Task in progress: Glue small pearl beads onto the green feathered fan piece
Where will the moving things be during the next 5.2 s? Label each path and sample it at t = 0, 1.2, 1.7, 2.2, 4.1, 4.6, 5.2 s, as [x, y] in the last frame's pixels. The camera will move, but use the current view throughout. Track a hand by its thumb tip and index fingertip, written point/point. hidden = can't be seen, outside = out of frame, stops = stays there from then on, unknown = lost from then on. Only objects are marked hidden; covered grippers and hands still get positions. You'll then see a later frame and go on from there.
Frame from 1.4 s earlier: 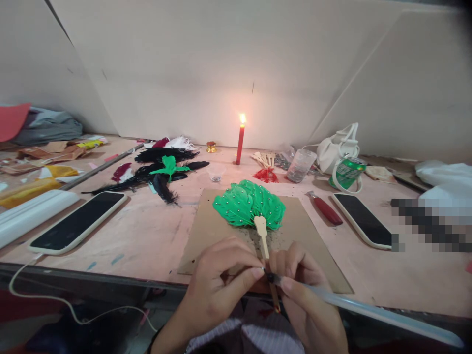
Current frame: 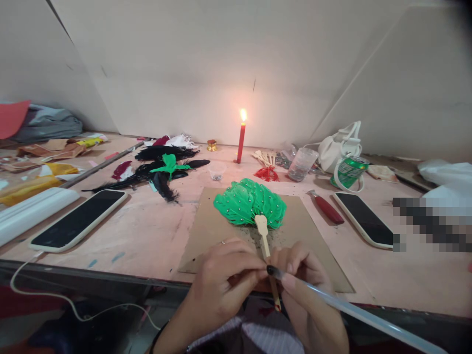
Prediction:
translucent glue stick with blackened tip: [353, 311] [280, 281] stops
left hand: [268, 268]/[269, 280] [288, 196]/[283, 191] unknown
right hand: [285, 271]/[291, 279] [267, 261]/[258, 257] [263, 259]/[259, 268] stops

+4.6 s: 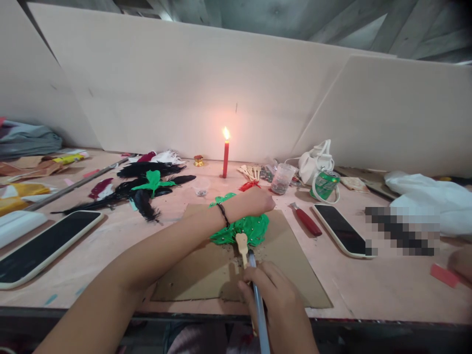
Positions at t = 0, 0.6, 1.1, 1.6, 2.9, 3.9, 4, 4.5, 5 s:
translucent glue stick with blackened tip: [259, 305] [259, 304] [260, 302] [260, 302] [261, 303] [288, 299] [286, 299] [288, 303] [286, 303]
right hand: [247, 280]/[241, 288] [246, 279]/[240, 289] [247, 281]/[242, 285] [246, 283]/[242, 286] [245, 283]/[242, 286] [258, 281]/[264, 281] [255, 281]/[264, 283] [254, 277]/[265, 280] [252, 275]/[264, 271]

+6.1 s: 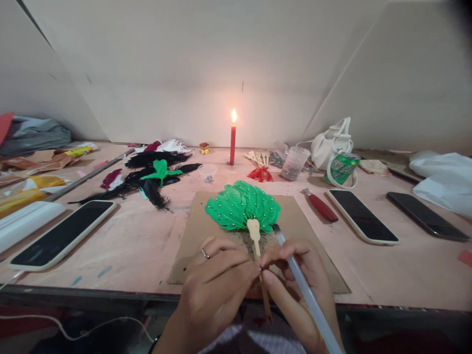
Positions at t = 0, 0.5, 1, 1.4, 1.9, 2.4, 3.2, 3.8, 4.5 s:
translucent glue stick with blackened tip: [306, 290] [299, 289] [307, 287] [375, 212] [324, 143] [329, 171] [352, 304] [340, 307] [331, 306]
small pearl bead: [261, 267] [264, 273] [243, 262] hidden hidden hidden [247, 264] [252, 274] [252, 272]
left hand: [250, 266]/[264, 279] [256, 270]/[267, 281] [238, 262]/[245, 272] [234, 255]/[240, 271] [233, 251]/[237, 262] [232, 248]/[235, 256] [243, 259]/[246, 270] [252, 269]/[256, 282] [251, 268]/[254, 280]
right hand: [266, 264]/[280, 260] [257, 271]/[275, 261] [270, 263]/[282, 263] [314, 175]/[326, 161] [302, 127]/[305, 121] unknown

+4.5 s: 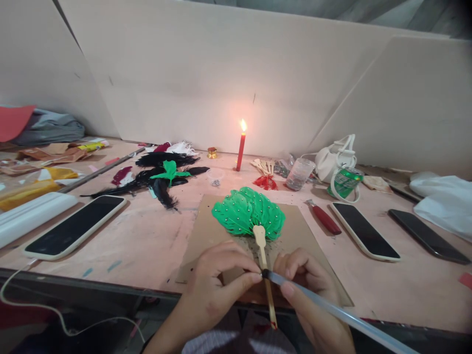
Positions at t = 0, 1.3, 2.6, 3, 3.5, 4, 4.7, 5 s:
translucent glue stick with blackened tip: [339, 313] [325, 312] [318, 311] [290, 312] [282, 310] [280, 312] stops
small pearl bead: [262, 275] [263, 279] [256, 261] hidden hidden hidden hidden hidden
left hand: [260, 271]/[264, 283] [261, 276]/[266, 289] [255, 256]/[257, 267] [278, 202]/[279, 211] [272, 217]/[269, 224] [272, 217]/[270, 225] [276, 224]/[269, 223] [274, 221]/[270, 224]
right hand: [282, 280]/[286, 285] [282, 274]/[288, 288] [272, 273]/[278, 283] [250, 288]/[250, 286] [248, 282]/[245, 279] [244, 290]/[244, 282] stops

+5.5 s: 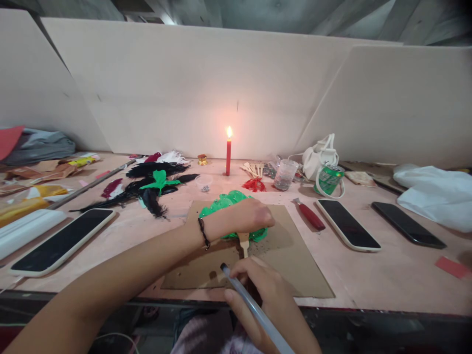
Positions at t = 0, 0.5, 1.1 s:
left hand: [260, 217]/[257, 227] [261, 217]/[257, 227] [266, 228]/[259, 227]

